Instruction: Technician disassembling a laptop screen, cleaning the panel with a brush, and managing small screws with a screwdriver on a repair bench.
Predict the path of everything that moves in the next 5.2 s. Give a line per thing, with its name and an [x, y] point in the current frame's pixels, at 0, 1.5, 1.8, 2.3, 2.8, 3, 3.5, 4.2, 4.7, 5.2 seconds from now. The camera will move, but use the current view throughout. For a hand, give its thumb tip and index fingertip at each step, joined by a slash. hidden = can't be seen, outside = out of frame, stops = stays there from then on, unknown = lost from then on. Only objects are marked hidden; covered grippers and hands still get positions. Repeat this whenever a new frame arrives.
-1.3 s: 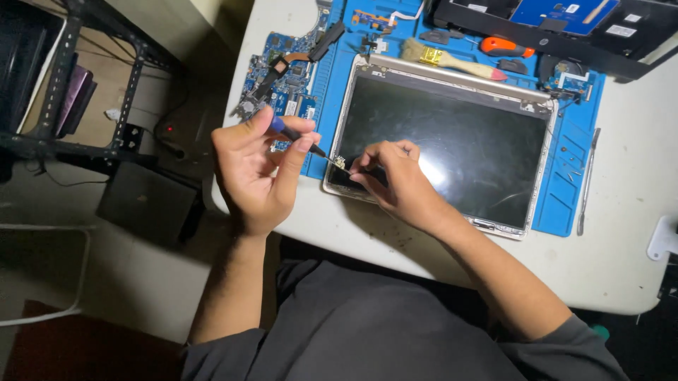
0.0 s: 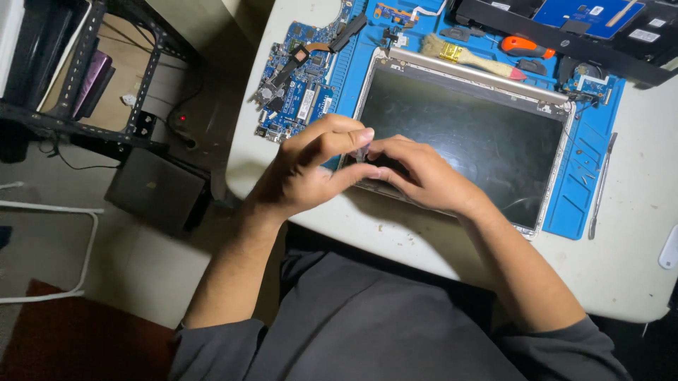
precision screwdriver with blue cap: [360, 151] hidden hidden hidden hidden hidden [330, 136] [356, 137] [368, 137] [427, 153]
tiny screw: hidden hidden hidden hidden hidden hidden hidden hidden [578, 195] [488, 203]
left hand: [373, 168]/[373, 136] [385, 170]/[392, 142] [383, 163]/[392, 144] [372, 160]/[373, 137] [374, 159]/[374, 138] [374, 167]/[376, 153] [321, 115]/[277, 96] [351, 123]/[313, 102] [360, 119]/[323, 96] [411, 145]/[359, 120]
right hand: [375, 171]/[365, 158] [358, 175]/[376, 166] [365, 211]/[376, 148] [399, 201]/[411, 159] [402, 203]/[413, 158] [401, 202]/[411, 159] [525, 180]/[526, 169] [586, 168]/[586, 173] [588, 197]/[583, 199] [492, 204]/[517, 203]

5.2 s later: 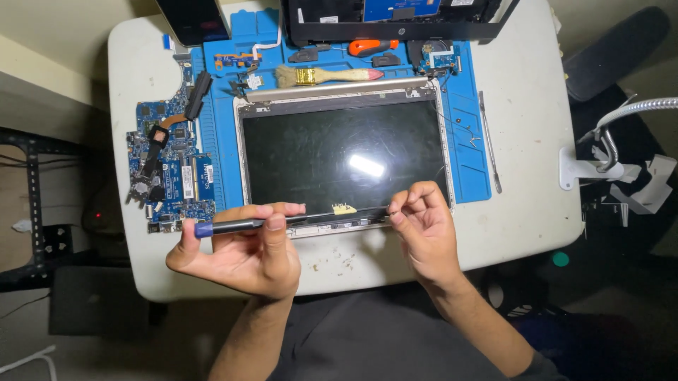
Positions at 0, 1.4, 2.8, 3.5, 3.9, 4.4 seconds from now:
precision screwdriver with blue cap: [286, 220] [388, 166] hidden hidden hidden hidden
tiny screw: [389, 214] [440, 204] hidden hidden hidden hidden
left hand: [270, 216]/[192, 228] [400, 167]/[349, 130] [488, 214]/[516, 207] [499, 206]/[514, 188] [506, 223]/[525, 203] [499, 215]/[523, 211]
right hand: [393, 213]/[412, 204] [438, 189]/[450, 180] [462, 203]/[470, 196] [444, 220]/[471, 194] stops

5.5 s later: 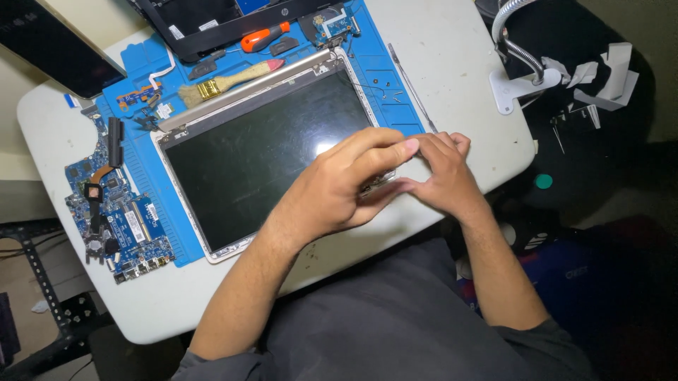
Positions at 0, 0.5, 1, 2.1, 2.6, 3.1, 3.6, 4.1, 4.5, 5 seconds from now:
precision screwdriver with blue cap: hidden hidden hidden hidden [144, 205] [120, 243] [129, 222] [130, 212] stops
silver laptop screen assembly: [271, 157] [271, 157] [271, 157] [271, 157] [271, 157] [271, 157] [271, 157] [272, 160] [280, 166] [307, 169]
left hand: [412, 181]/[419, 149] [408, 174]/[418, 148] [393, 161]/[404, 137] [393, 167]/[410, 157] [128, 217]/[121, 228] [155, 255]/[154, 257] [170, 232]/[170, 242] [212, 223]/[192, 215] [217, 215]/[195, 209] [230, 181]/[203, 170]
right hand: [387, 186]/[407, 152] [394, 174]/[406, 151] [385, 183]/[405, 150] [388, 179]/[402, 152] [385, 203]/[396, 154] [356, 195]/[367, 156] [343, 218]/[345, 171] [352, 173]/[365, 130] [370, 144]/[393, 110] [398, 145]/[384, 132]

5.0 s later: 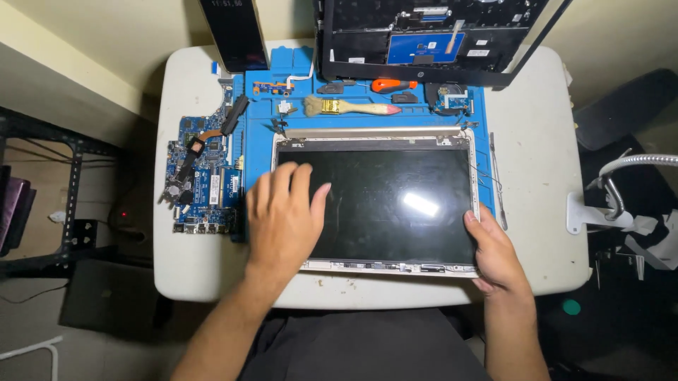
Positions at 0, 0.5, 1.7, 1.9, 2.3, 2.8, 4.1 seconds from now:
wooden brush with red tip: [351, 107] [364, 107] [294, 150] [387, 140] [392, 129] [358, 127] [289, 144]
left hand: [326, 188]/[309, 170] [351, 109]/[361, 103] [293, 149]/[302, 159] [389, 151]/[395, 153] [392, 142]/[399, 144] [369, 139]/[372, 136] [292, 150]/[295, 156]

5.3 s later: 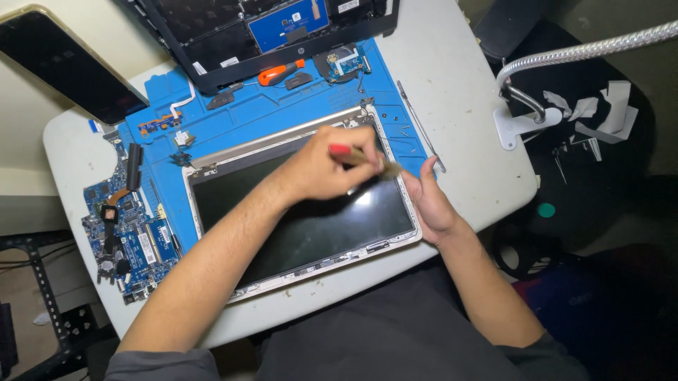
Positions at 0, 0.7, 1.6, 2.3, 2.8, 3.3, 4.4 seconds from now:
silver laptop screen assembly: [299, 203] [295, 200] [297, 204] [300, 195] [309, 194] [311, 198] [293, 182]
wooden brush with red tip: [364, 161] [376, 181] [331, 151] [337, 217] [261, 248] [185, 319] outside
left hand: [382, 171]/[377, 168] [388, 187]/[383, 181] [348, 160]/[344, 154] [344, 226]/[344, 216] [272, 259]/[270, 250] [235, 329]/[223, 277] outside/[99, 279]
right hand: [433, 153]/[370, 162] [442, 155]/[370, 178] [398, 175]/[383, 174] [401, 174]/[388, 171] [409, 173]/[396, 168] [403, 168]/[386, 164] [392, 167]/[388, 164]

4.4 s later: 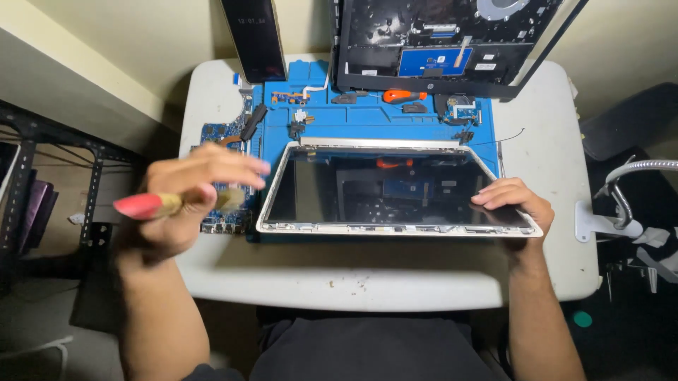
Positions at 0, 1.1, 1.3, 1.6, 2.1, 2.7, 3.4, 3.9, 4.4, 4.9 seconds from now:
silver laptop screen assembly: [392, 188] [396, 133] [396, 108] [400, 93] [401, 89] [392, 88] [397, 88] [400, 82] stops
wooden brush with red tip: [182, 202] [134, 62] [151, 125] [264, 131] [270, 95] [443, 97] [277, 120] [306, 141] [337, 151] [387, 163]
left hand: [205, 196]/[258, 194] [57, 43]/[123, 39] [144, 104]/[145, 100] [270, 110]/[268, 107] [275, 75]/[275, 74] [464, 81]/[463, 76] [291, 107]/[286, 107] [321, 128]/[319, 129] [352, 143]/[352, 141] [400, 163]/[405, 153]
right hand: [492, 209]/[486, 206] [509, 130]/[519, 133] [518, 89]/[527, 79] [518, 65]/[519, 56] [558, 64]/[522, 55] [572, 69]/[518, 47] [567, 66]/[522, 43] [566, 59]/[523, 33] [564, 52]/[521, 30] [562, 55]/[519, 35]

